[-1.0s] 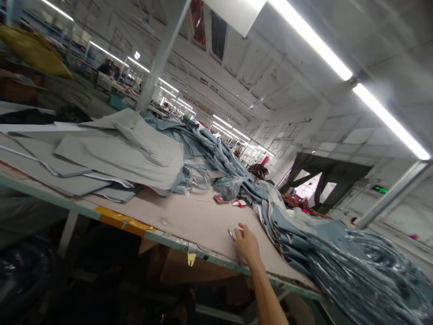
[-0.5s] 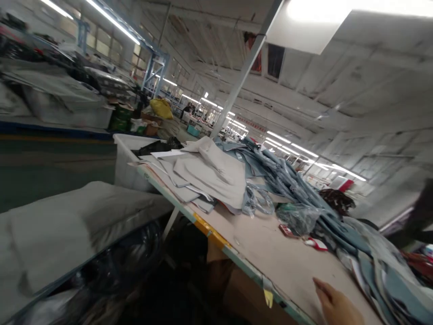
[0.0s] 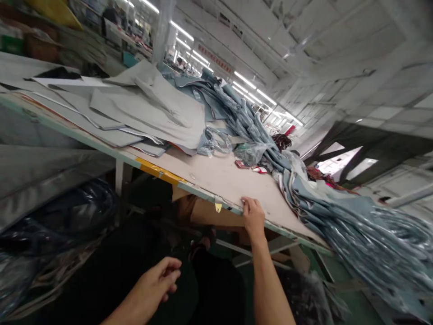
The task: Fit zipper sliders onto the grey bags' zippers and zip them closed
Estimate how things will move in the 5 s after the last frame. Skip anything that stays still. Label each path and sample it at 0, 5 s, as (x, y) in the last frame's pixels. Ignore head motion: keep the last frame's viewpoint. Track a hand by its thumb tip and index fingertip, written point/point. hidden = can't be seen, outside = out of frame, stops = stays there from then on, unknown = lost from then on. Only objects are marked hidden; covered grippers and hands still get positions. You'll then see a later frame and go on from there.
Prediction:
right hand: (246, 201)/(241, 197) (218, 236)/(215, 235)

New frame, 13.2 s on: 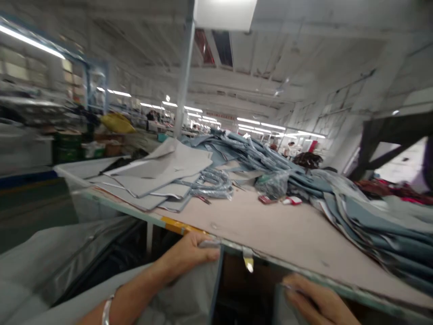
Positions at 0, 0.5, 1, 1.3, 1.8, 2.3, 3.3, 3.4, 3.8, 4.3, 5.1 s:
grey bag panel with blue zipper edge: (179, 296) (207, 301) (216, 291) (219, 290) (221, 291) (223, 292) (223, 302) (223, 303) (226, 298) (226, 294) (223, 296)
grey bag panel with rounded corner: (290, 309) (279, 313) (282, 313) (279, 310) (278, 308) (277, 311) (277, 315) (278, 316) (276, 312) stops
left hand: (224, 257)/(211, 262) (241, 267)/(235, 280) (244, 274)/(228, 279) (246, 274)/(231, 278) (248, 273)/(234, 276) (249, 270)/(235, 274) (249, 269)/(240, 279) (250, 269)/(240, 279) (251, 266)/(242, 278) (249, 270)/(238, 276) (246, 271)/(244, 281)
right hand: (280, 283)/(282, 298) (261, 274)/(268, 293) (259, 276)/(272, 294) (257, 271)/(269, 289) (255, 268)/(268, 287) (254, 267)/(266, 284) (254, 267)/(267, 284) (255, 267)/(266, 283) (255, 263)/(265, 280) (255, 267)/(265, 281) (255, 272)/(267, 285)

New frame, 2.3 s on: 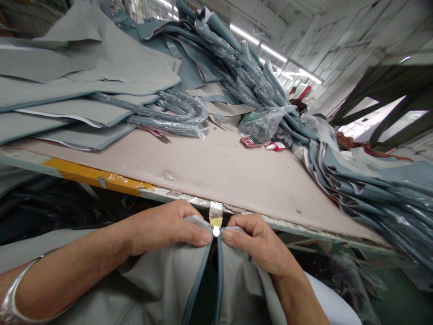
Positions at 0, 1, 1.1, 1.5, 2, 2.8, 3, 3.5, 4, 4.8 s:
grey bag panel with blue zipper edge: (162, 282) (162, 292) (163, 293) (169, 285) (168, 282) (165, 280) (166, 281) (169, 279) (171, 279) (169, 282)
left hand: (213, 241)/(191, 243) (213, 239)/(199, 244) (214, 238)/(199, 244) (217, 234)/(202, 244) (213, 240)/(195, 244) (208, 242)/(205, 245) (208, 240)/(201, 243) (216, 234)/(201, 240) stops

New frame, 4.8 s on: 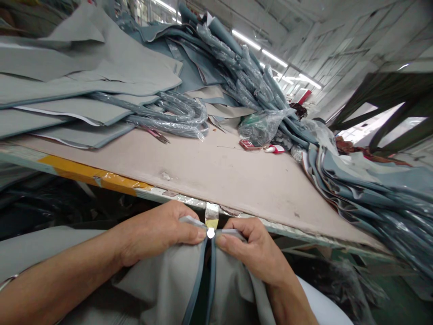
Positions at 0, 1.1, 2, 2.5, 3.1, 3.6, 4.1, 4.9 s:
grey bag panel with blue zipper edge: (161, 284) (159, 286) (166, 283) (159, 287) (160, 286) outside outside (176, 278)
grey bag panel with rounded corner: (237, 291) (234, 292) (237, 289) (237, 293) (236, 294) (230, 262) (226, 240) (243, 280)
left hand: (209, 238)/(194, 241) (206, 243)/(190, 246) (209, 238)/(197, 240) (204, 245)/(192, 245) (208, 238)/(197, 241) (216, 255)/(203, 242) (206, 260)/(183, 263) (207, 238)/(194, 248)

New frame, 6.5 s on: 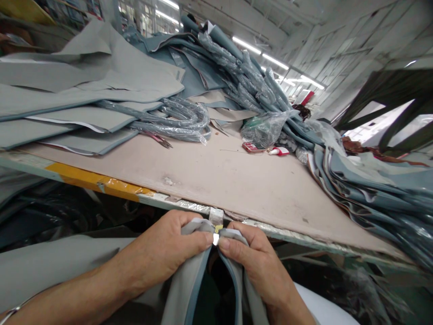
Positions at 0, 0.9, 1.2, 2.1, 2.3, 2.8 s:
grey bag panel with rounded corner: (249, 291) (240, 287) (245, 289) stops
left hand: (218, 243)/(216, 245) (217, 243)/(212, 249) (216, 253)/(209, 252) (214, 257)/(207, 256) (216, 254)/(210, 253) (223, 244)/(217, 245)

